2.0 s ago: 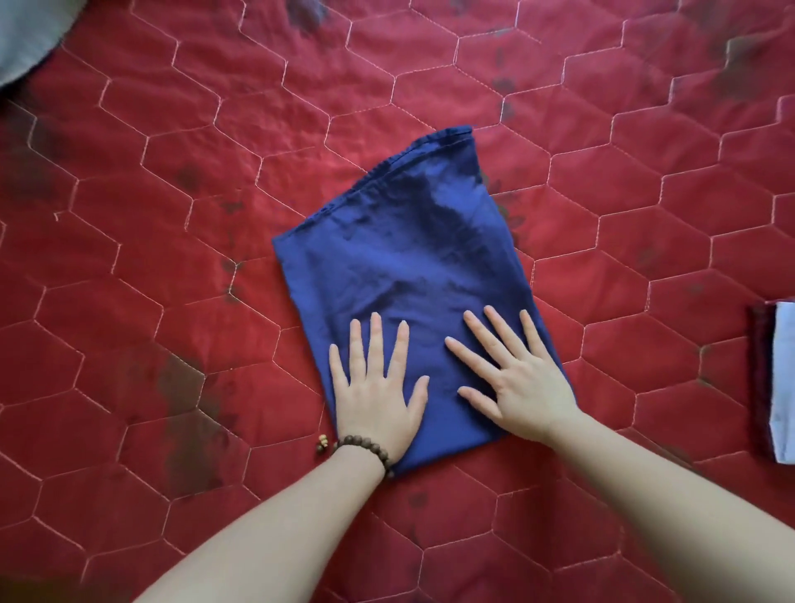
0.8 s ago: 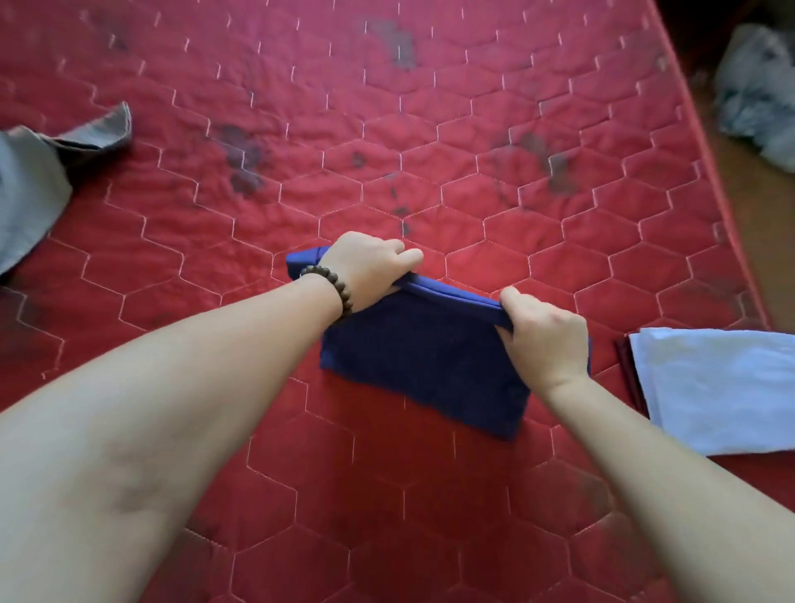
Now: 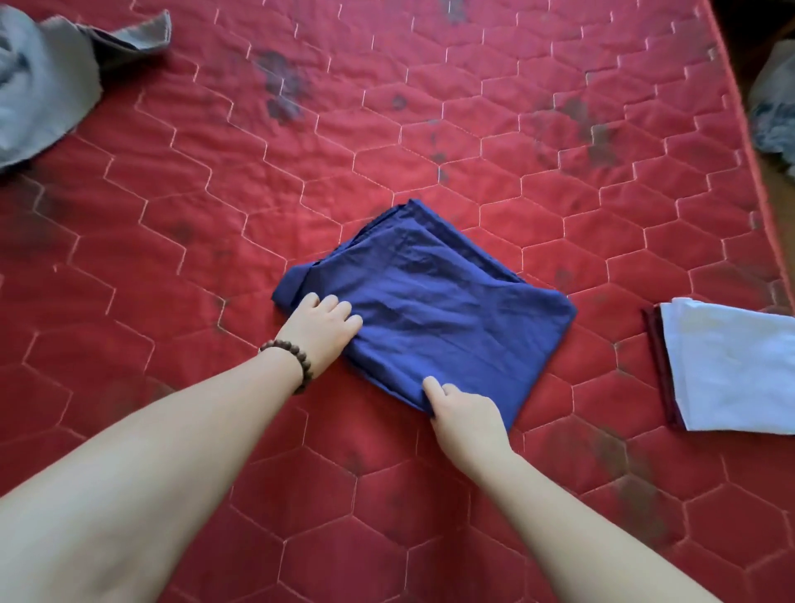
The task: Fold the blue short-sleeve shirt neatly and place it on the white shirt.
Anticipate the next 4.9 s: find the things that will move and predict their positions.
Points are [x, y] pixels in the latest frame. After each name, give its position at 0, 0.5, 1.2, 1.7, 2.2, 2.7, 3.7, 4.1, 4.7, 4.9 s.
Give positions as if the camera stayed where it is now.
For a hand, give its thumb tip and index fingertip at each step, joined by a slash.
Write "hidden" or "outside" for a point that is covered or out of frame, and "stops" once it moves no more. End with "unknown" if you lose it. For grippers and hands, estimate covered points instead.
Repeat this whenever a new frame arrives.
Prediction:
blue short-sleeve shirt: [435, 313] [367, 382] [368, 389] [377, 389] [377, 389] [377, 389] [387, 375] [385, 360] [384, 367] [384, 367]
left hand: [342, 323]/[347, 323] [246, 376]/[252, 330] [299, 336]/[281, 301] [357, 383]/[353, 339] [345, 458]/[347, 411] [255, 440]/[296, 406] [283, 381]/[291, 378] [290, 339]/[291, 350] [347, 358]/[349, 325] [348, 362]/[346, 325]
right hand: [453, 450]/[442, 413] [276, 460]/[304, 415] [415, 357]/[437, 312] [375, 371]/[383, 328] [375, 447]/[378, 402] [510, 427]/[455, 394] [459, 384]/[453, 373] [458, 361]/[456, 370] [374, 363]/[379, 328] [366, 363]/[371, 326]

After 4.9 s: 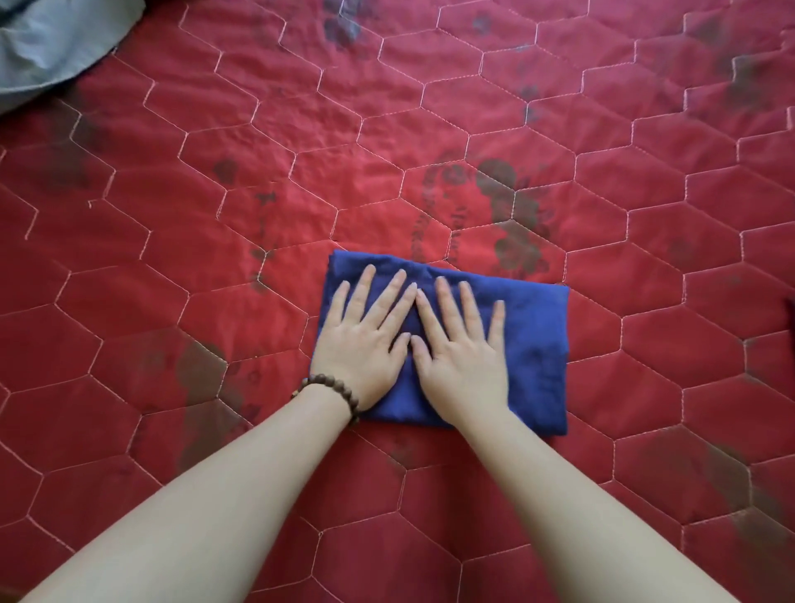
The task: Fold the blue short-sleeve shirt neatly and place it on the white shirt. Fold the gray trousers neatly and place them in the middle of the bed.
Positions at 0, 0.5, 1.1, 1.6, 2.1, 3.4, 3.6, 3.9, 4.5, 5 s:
blue short-sleeve shirt: [445, 346] [442, 346] [611, 450] outside outside outside stops
left hand: [401, 336]/[399, 292] [361, 334]/[365, 297] [522, 426]/[517, 362] outside outside outside outside outside outside outside
right hand: [422, 339]/[430, 295] [494, 352]/[530, 318] [716, 467]/[731, 421] outside outside outside outside outside outside outside

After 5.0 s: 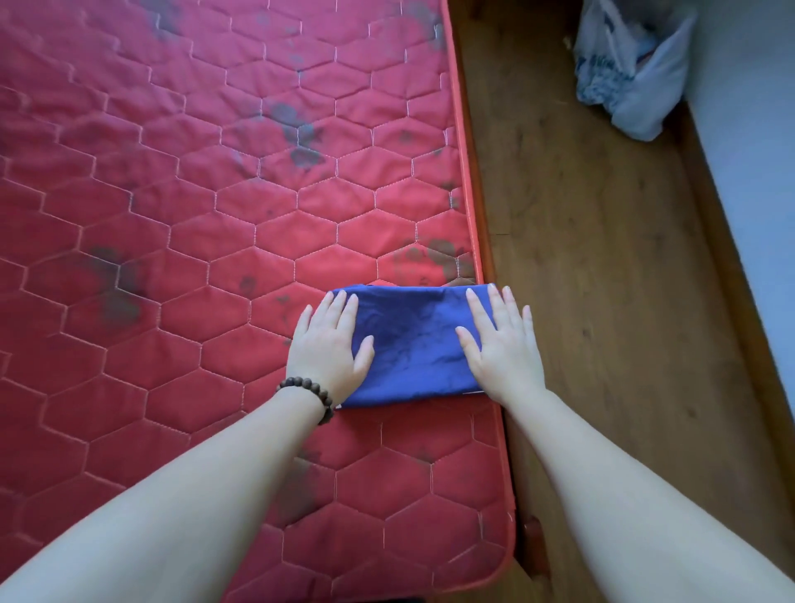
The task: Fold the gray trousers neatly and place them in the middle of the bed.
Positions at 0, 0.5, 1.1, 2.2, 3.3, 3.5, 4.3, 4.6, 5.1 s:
left hand: [365, 335]/[349, 294] [38, 458]/outside unknown
right hand: [462, 326]/[474, 289] [266, 401]/[281, 314] unknown

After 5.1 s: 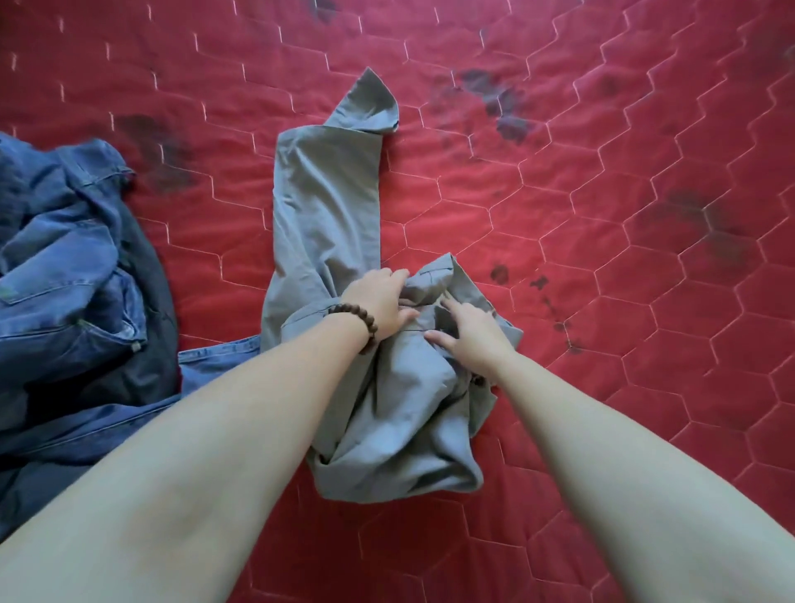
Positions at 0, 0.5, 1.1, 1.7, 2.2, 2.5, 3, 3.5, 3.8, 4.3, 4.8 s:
gray trousers: [379, 348] [399, 356] hidden hidden hidden hidden hidden hidden hidden hidden hidden
left hand: [417, 306]/[405, 274] [348, 254]/[347, 272] unknown
right hand: [425, 331]/[441, 299] [559, 306]/[570, 321] unknown

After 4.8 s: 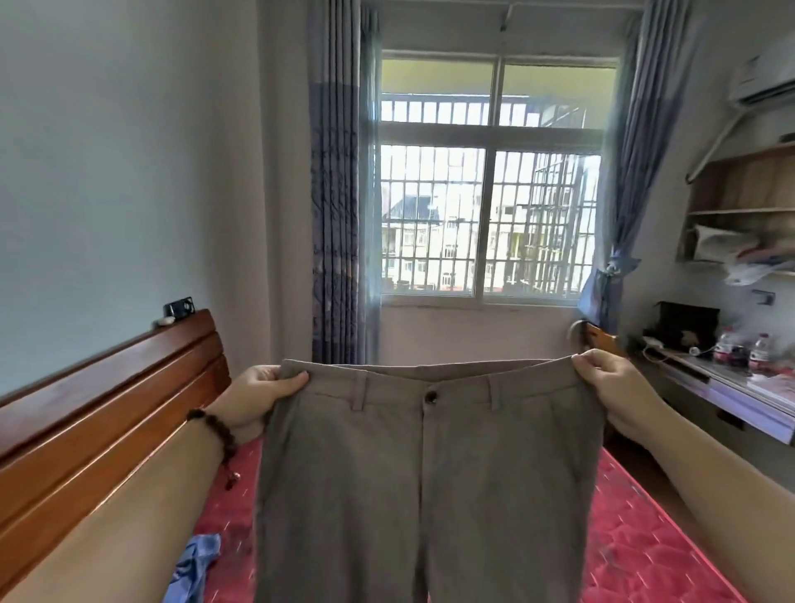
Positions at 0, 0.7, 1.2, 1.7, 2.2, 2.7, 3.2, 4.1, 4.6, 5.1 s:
gray trousers: [425, 497] outside hidden hidden hidden hidden hidden hidden hidden hidden
left hand: [309, 378]/[319, 381] [521, 437]/[492, 437] outside unknown
right hand: [568, 358]/[567, 369] [483, 452]/[479, 459] unknown

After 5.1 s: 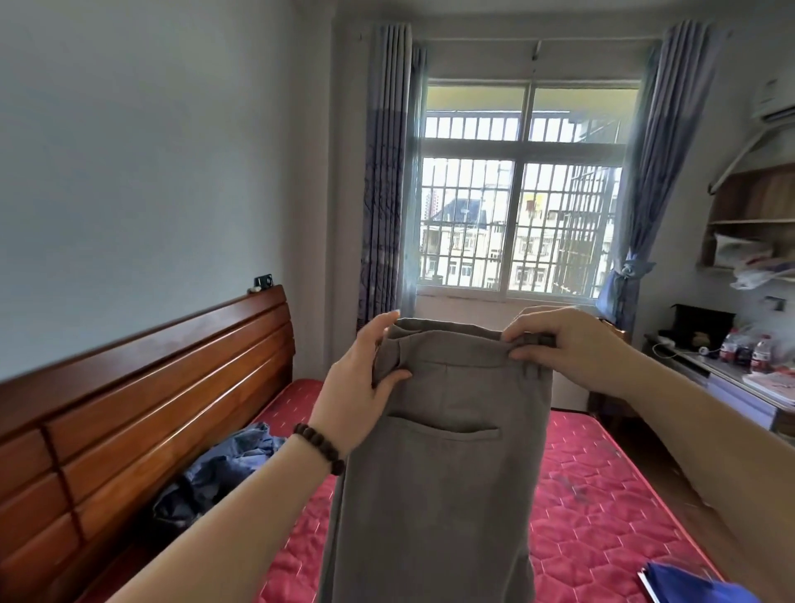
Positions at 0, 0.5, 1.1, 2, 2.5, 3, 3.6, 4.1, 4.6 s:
gray trousers: [437, 485] [443, 502] [430, 503] [448, 555] [413, 448] [417, 460] [416, 521] [416, 517] [414, 496]
left hand: [410, 369]/[404, 317] [408, 399]/[381, 366] [417, 376]/[411, 328] [397, 411]/[403, 411] [389, 374]/[379, 379] [399, 406]/[392, 410] [398, 469]/[389, 473] [394, 482]/[388, 490] [392, 454]/[383, 456]
right hand: [512, 356]/[497, 345] [512, 363]/[504, 365] [507, 383]/[500, 362] [480, 430]/[479, 417] [441, 382]/[452, 388] [435, 409]/[446, 418] [429, 474]/[441, 483] [437, 485]/[444, 497] [434, 458]/[442, 463]

